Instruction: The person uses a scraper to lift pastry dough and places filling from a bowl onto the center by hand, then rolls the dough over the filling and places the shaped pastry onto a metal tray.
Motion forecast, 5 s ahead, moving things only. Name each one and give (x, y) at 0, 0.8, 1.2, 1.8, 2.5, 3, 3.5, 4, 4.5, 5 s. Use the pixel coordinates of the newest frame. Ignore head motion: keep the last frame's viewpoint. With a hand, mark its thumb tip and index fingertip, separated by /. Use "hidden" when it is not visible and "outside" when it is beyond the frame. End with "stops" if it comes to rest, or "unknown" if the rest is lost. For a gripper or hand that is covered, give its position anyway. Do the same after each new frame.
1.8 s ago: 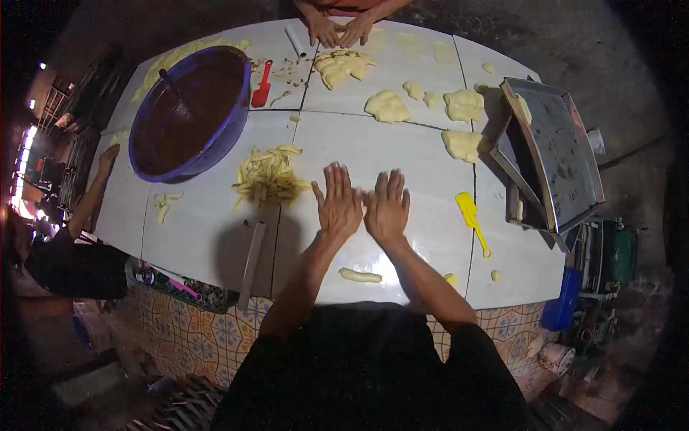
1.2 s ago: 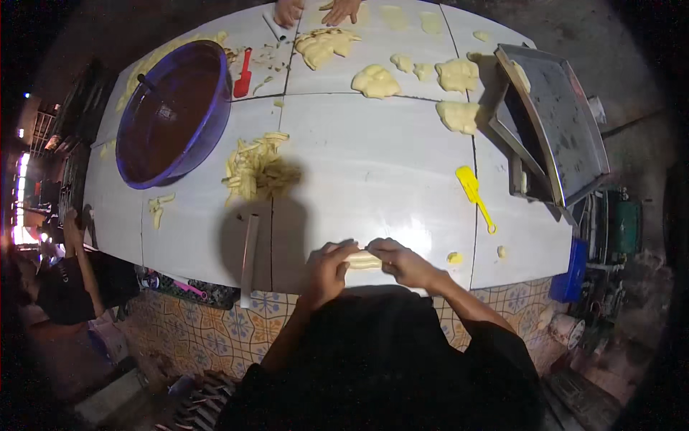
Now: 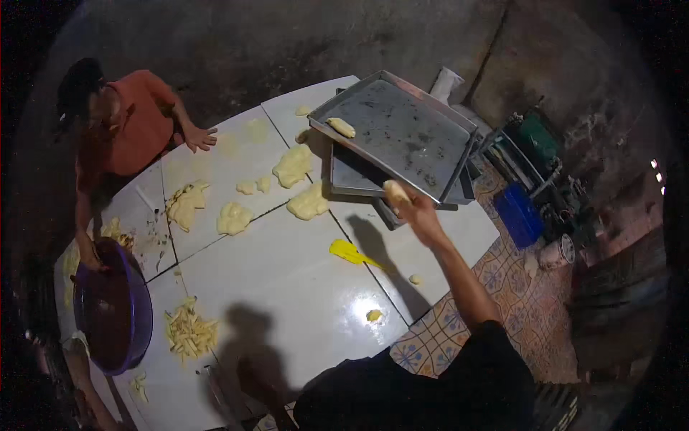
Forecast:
rolled dough pastry: (396, 194) (427, 184) stops
white rolling pin: (221, 397) (221, 397) (221, 397) (221, 397) (221, 397) (221, 397) (221, 397) (221, 397) (275, 339) (277, 322)
dough piece for filled roll: hidden hidden hidden hidden (330, 225) (281, 329) (282, 331) stops
left hand: (257, 362)/(240, 349) (267, 378)/(253, 369) (268, 376)/(255, 371) (258, 382)/(246, 376) (264, 363)/(250, 356) (282, 334)/(279, 327) (299, 348)/(276, 329) (253, 372)/(227, 370) (270, 348)/(270, 335) (261, 305)/(241, 293)
right hand: (395, 199)/(392, 192) (382, 331)/(387, 306) (322, 344)/(315, 321) (282, 366)/(265, 350) (325, 227)/(328, 219) (296, 327)/(283, 307) (307, 342)/(289, 326) (314, 337)/(299, 321) (310, 328)/(300, 318) (293, 298)/(287, 289)

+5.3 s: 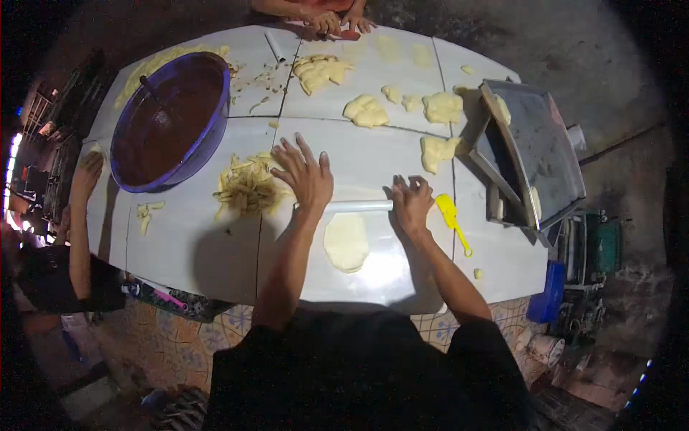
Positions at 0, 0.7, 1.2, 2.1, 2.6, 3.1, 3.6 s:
white rolling pin: (347, 206) (253, 263) (252, 274) (249, 268) (253, 267) (251, 268) (248, 270)
yellow spatula: (451, 220) (343, 153) (205, 131) (363, 257) (440, 240) (466, 227) (466, 227)
left hand: (329, 165)/(308, 143) (264, 281)/(250, 266) (265, 280)/(256, 268) (257, 282)/(245, 262) stops
right hand: (397, 192)/(398, 182) (359, 162)/(355, 145) (206, 130)/(203, 130) (375, 269)/(364, 254) (441, 250)/(435, 235) (288, 190)/(285, 180) (284, 190)/(284, 184)

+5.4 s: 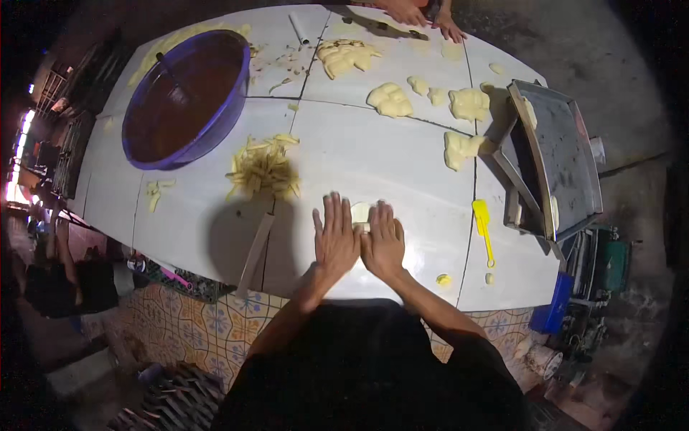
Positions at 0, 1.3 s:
dough piece for filled roll: (361, 218) (357, 279)
left hand: (357, 223)/(342, 200) (337, 256)/(333, 240)
right hand: (366, 226)/(378, 204) (413, 171)/(419, 166)

